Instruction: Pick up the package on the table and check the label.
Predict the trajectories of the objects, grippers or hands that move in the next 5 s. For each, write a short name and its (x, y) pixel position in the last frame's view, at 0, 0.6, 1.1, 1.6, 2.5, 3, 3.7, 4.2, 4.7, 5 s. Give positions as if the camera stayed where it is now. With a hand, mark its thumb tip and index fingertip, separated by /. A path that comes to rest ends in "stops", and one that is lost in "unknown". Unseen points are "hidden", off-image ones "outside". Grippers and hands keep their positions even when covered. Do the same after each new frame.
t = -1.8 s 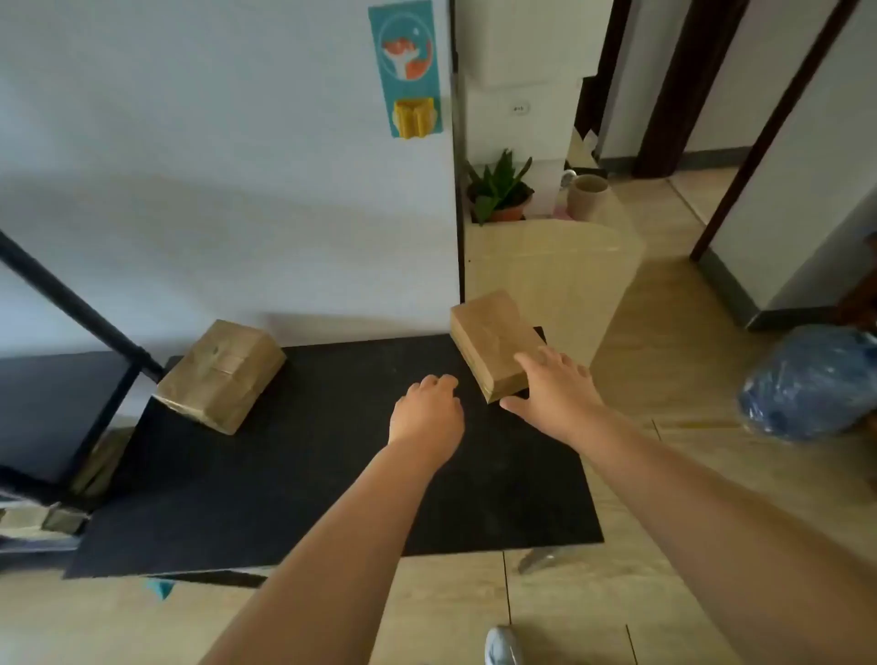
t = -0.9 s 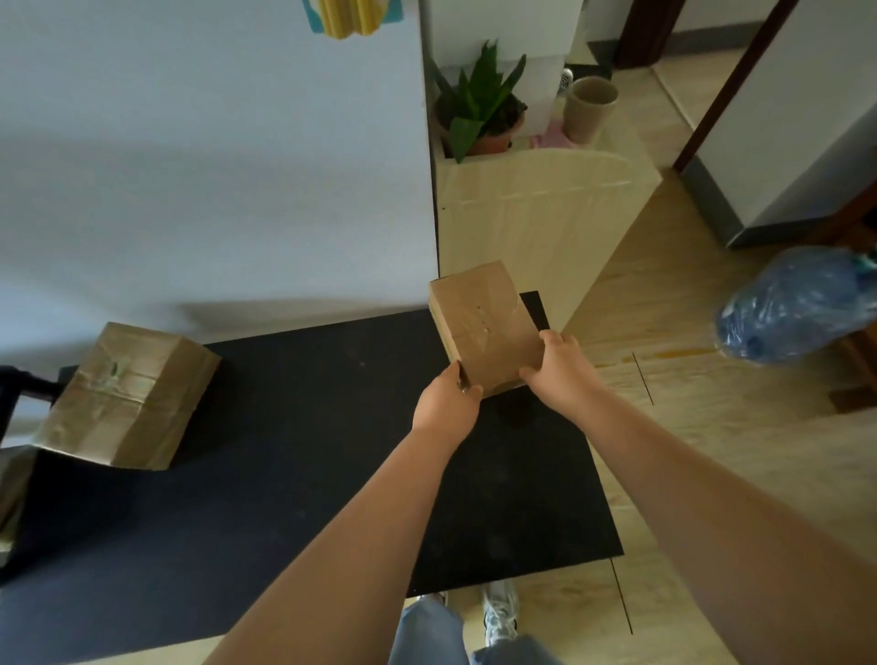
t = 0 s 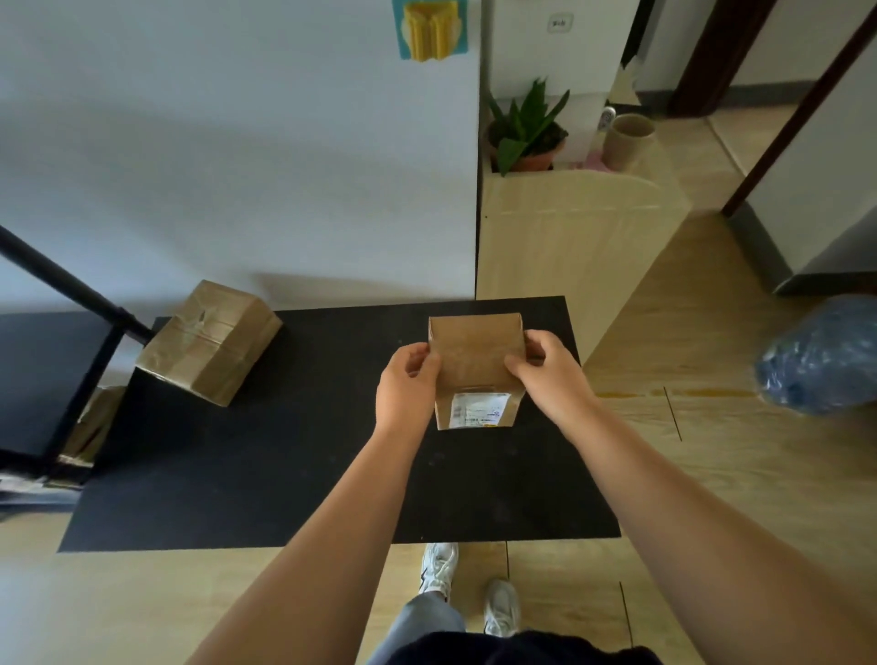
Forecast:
small cardboard box with shipping label: (477, 367) (476, 380) (468, 400) (465, 405) (460, 401) (464, 412) (495, 304) (543, 274) (534, 308) (527, 318)
left hand: (431, 354)/(428, 346) (434, 367)/(428, 369) (438, 406)/(422, 383) (446, 407)/(451, 358) (440, 400)/(407, 397) (440, 421)/(435, 413) (448, 333)/(424, 302) (480, 325)/(446, 279) (459, 308)/(454, 296) (449, 322)/(440, 308)
right hand: (505, 353)/(523, 327) (505, 381)/(514, 354) (492, 424)/(529, 376) (501, 405)/(505, 365) (485, 416)/(505, 400) (485, 423)/(498, 410) (525, 333)/(551, 294) (589, 320)/(625, 254) (602, 315)/(616, 286) (591, 329)/(607, 297)

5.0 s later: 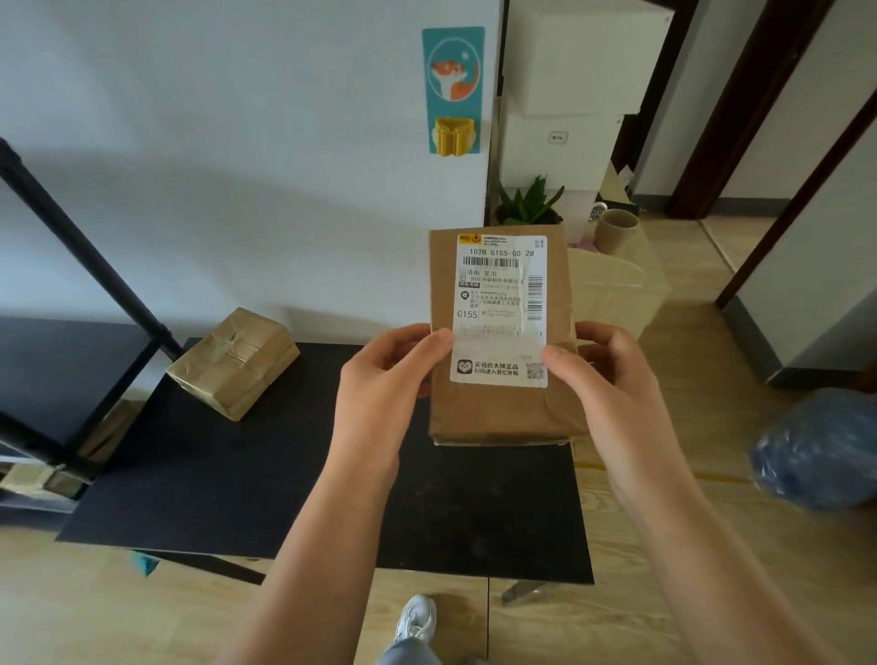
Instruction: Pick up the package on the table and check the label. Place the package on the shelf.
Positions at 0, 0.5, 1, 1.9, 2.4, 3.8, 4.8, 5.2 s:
small cardboard box with shipping label: (502, 335) (441, 355) (230, 434) outside outside outside outside outside
left hand: (443, 331)/(438, 325) (386, 384)/(366, 363) outside/(6, 516) outside outside outside outside outside
right hand: (546, 344)/(562, 326) (456, 386)/(477, 347) (105, 511)/(145, 452) outside outside outside outside outside

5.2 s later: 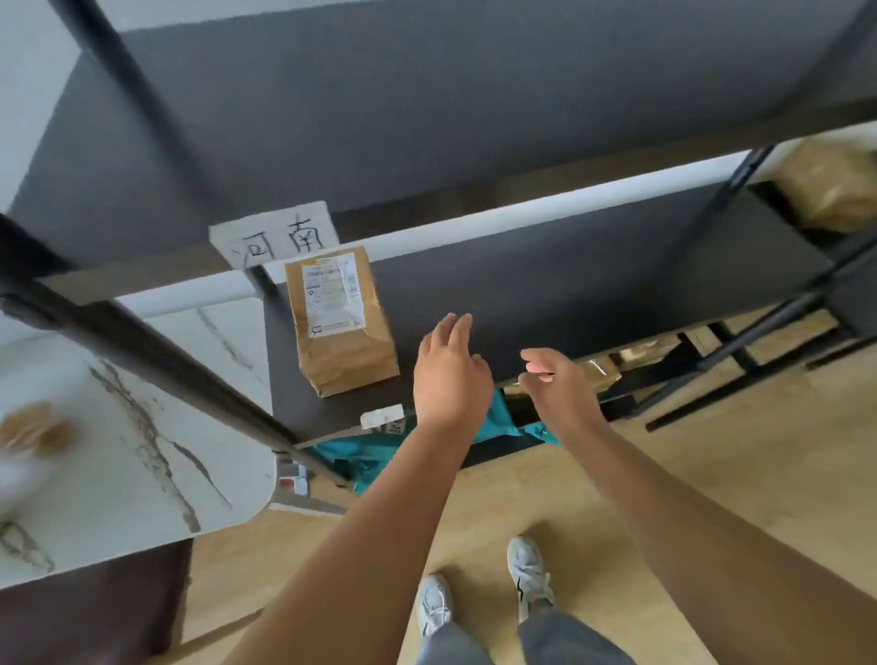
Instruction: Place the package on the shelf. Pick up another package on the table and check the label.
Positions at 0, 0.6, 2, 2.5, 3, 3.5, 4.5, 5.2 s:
taped cardboard box with shipping label: (828, 184) (828, 184) (828, 184) (828, 184) (852, 195) outside outside outside
left hand: (471, 351)/(463, 310) (861, 377)/(861, 338) outside (869, 171)/(832, 173) outside/(856, 198) outside outside outside
right hand: (524, 369)/(523, 349) outside outside outside outside outside outside outside

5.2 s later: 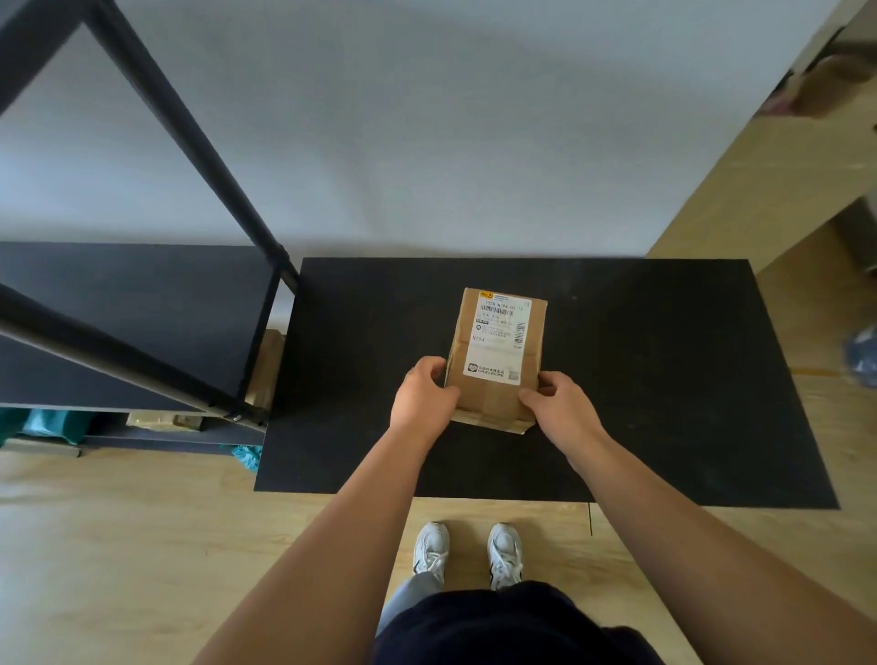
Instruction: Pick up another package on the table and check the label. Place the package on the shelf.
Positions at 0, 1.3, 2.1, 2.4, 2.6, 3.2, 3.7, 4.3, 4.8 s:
taped cardboard box with shipping label: (495, 359) (495, 294) (513, 214) (531, 210) (522, 217) (535, 241) (467, 291) (38, 545) outside
left hand: (454, 384)/(445, 361) (444, 305)/(437, 298) (419, 251)/(408, 231) (434, 250)/(421, 227) (422, 224)/(423, 235) (440, 218)/(436, 257) (400, 307)/(378, 294) outside outside
right hand: (521, 387)/(537, 371) (547, 299)/(555, 280) (624, 255)/(612, 204) (639, 254)/(630, 201) (629, 230)/(617, 218) (643, 220)/(615, 242) (545, 272)/(531, 259) (42, 537)/(61, 487) outside

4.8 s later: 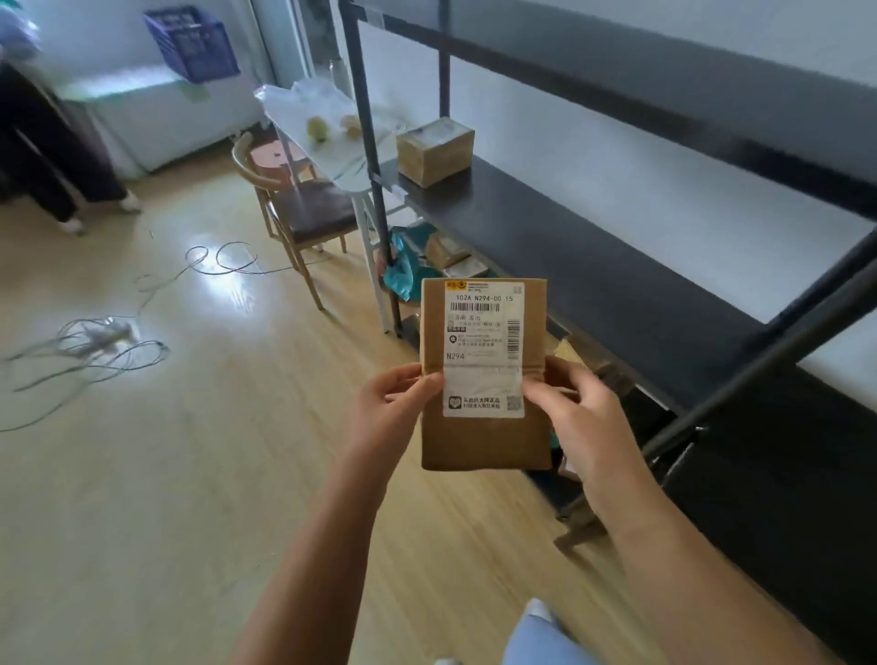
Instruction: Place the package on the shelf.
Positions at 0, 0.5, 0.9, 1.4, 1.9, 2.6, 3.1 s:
taped cardboard box with shipping label: (485, 373) (375, 232) (321, 151) (299, 29) outside outside outside
left hand: (438, 375)/(438, 369) (341, 231)/(343, 232) (288, 154)/(287, 156) (272, 32)/(285, 29) outside outside outside
right hand: (522, 367)/(530, 351) (399, 225)/(409, 222) (338, 139)/(354, 139) (308, 21)/(326, 24) outside outside outside

